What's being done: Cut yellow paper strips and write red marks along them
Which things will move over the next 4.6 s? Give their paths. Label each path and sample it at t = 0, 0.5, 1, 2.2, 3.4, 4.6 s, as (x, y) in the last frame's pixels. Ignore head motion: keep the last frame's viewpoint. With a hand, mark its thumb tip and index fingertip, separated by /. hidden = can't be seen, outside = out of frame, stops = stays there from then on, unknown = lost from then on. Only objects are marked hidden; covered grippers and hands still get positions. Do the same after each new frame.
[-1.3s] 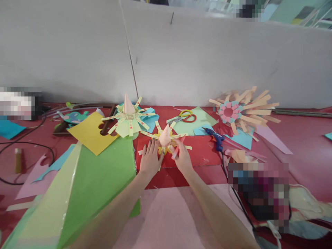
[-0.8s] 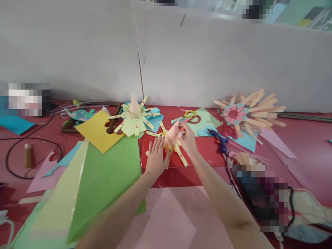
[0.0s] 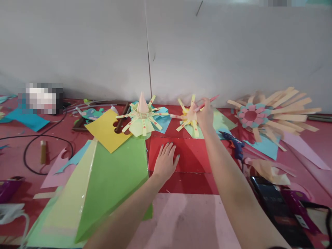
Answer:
red pen: (207, 103) (195, 113) (144, 143) (222, 161) (220, 158) (217, 151)
yellow paper sheet with scalloped cutout: (108, 131) (108, 131) (108, 131) (180, 167) (196, 173) (197, 152)
left hand: (178, 155)/(176, 146) (177, 156)/(176, 147) (175, 157)/(177, 148) (177, 152)/(177, 146) (179, 157)/(180, 155) (175, 160)/(182, 162)
right hand: (196, 102)/(201, 99) (186, 115)/(186, 109) (145, 144)/(140, 144) (207, 155)/(208, 154) (209, 153)/(217, 155) (206, 148)/(209, 145)

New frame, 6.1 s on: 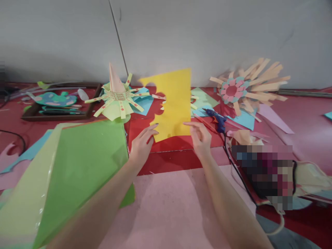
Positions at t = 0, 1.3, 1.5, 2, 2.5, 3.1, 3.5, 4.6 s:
yellow paper sheet with scalloped cutout: (174, 104) (170, 121) stops
left hand: (150, 137)/(158, 136) (153, 135)/(152, 139) (152, 134)/(152, 138) (152, 131)/(151, 135) (153, 132)/(152, 132) (167, 145)/(167, 133) (170, 148)/(167, 134) (170, 150)/(166, 135)
right hand: (191, 129)/(186, 126) (179, 135)/(179, 136) (179, 132)/(183, 135) (178, 128)/(183, 132) stops

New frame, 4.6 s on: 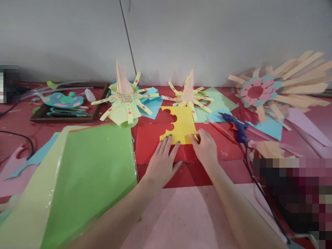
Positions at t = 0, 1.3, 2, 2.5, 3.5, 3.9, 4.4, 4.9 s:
left hand: (181, 160)/(177, 142) (182, 161)/(179, 143) (180, 160)/(163, 142) (177, 161)/(159, 143) (183, 163)/(178, 144) stops
right hand: (191, 135)/(196, 140) (183, 139)/(186, 129) (189, 138)/(185, 129) (189, 138)/(186, 129) (183, 138)/(186, 128) (190, 137)/(187, 128) (202, 141)/(194, 127) (183, 139)/(190, 127)

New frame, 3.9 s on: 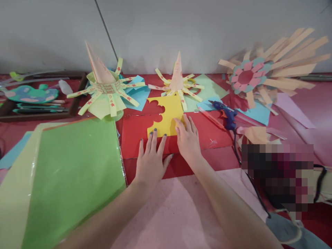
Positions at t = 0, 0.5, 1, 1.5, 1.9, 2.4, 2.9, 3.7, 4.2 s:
left hand: (170, 153)/(165, 136) (170, 153)/(165, 135) (169, 151)/(166, 135) (169, 152)/(162, 136) (165, 148)/(161, 136) (150, 135)/(147, 137) (149, 136)/(148, 136) (143, 124)/(142, 120) (146, 126)/(143, 121)
right hand: (178, 128)/(176, 119) (191, 132)/(183, 118) (172, 131)/(179, 117) (178, 128)/(178, 119) (179, 128)/(179, 120) (178, 128)/(178, 120) (175, 129)/(178, 120) (171, 131)/(169, 145) (162, 124)/(160, 133)

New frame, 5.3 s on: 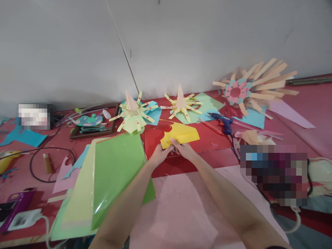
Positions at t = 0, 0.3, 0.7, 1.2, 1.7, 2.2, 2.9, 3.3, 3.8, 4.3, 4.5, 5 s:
yellow paper sheet with scalloped cutout: (181, 133) (182, 132) (182, 132) (181, 130) (179, 131) (187, 124) (180, 131) (181, 130) (179, 130) (179, 127) (184, 125) (180, 120)
left hand: (174, 144)/(175, 146) (174, 142)/(173, 153) (174, 141)/(169, 153) (174, 142)/(175, 153) (176, 142)/(171, 154) (168, 137)/(172, 146) (172, 139)/(167, 155) (170, 138)/(173, 140) (165, 137)/(166, 134) (169, 143)/(170, 139) (166, 141)/(169, 140) (164, 139)/(166, 139)
right hand: (171, 138)/(176, 151) (172, 137)/(177, 151) (177, 135)/(180, 150) (185, 130)/(186, 146) (196, 123)/(194, 141) (207, 120)/(202, 136) (194, 123)/(195, 139) (197, 123)/(192, 138) (190, 125)/(190, 132) (190, 125)/(188, 126) (195, 129)/(192, 128) (190, 127)/(191, 126)

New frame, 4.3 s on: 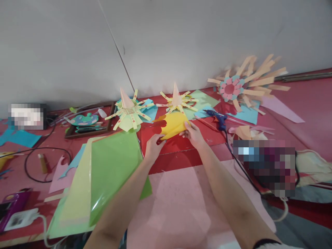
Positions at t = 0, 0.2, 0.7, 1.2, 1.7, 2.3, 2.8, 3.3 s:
yellow paper sheet with scalloped cutout: (174, 124) (178, 122) (175, 117) (176, 125) (174, 122) stops
left hand: (164, 140)/(166, 137) (161, 139)/(164, 137) (159, 137)/(161, 136) (156, 137)/(157, 136) (157, 138)/(159, 137) (159, 138)/(160, 139) (159, 137)/(159, 137) (160, 135)/(159, 136)
right hand: (184, 122)/(183, 123) (188, 126)/(186, 125) (184, 124)/(185, 123) (184, 124)/(184, 122) (175, 135)/(175, 134) stops

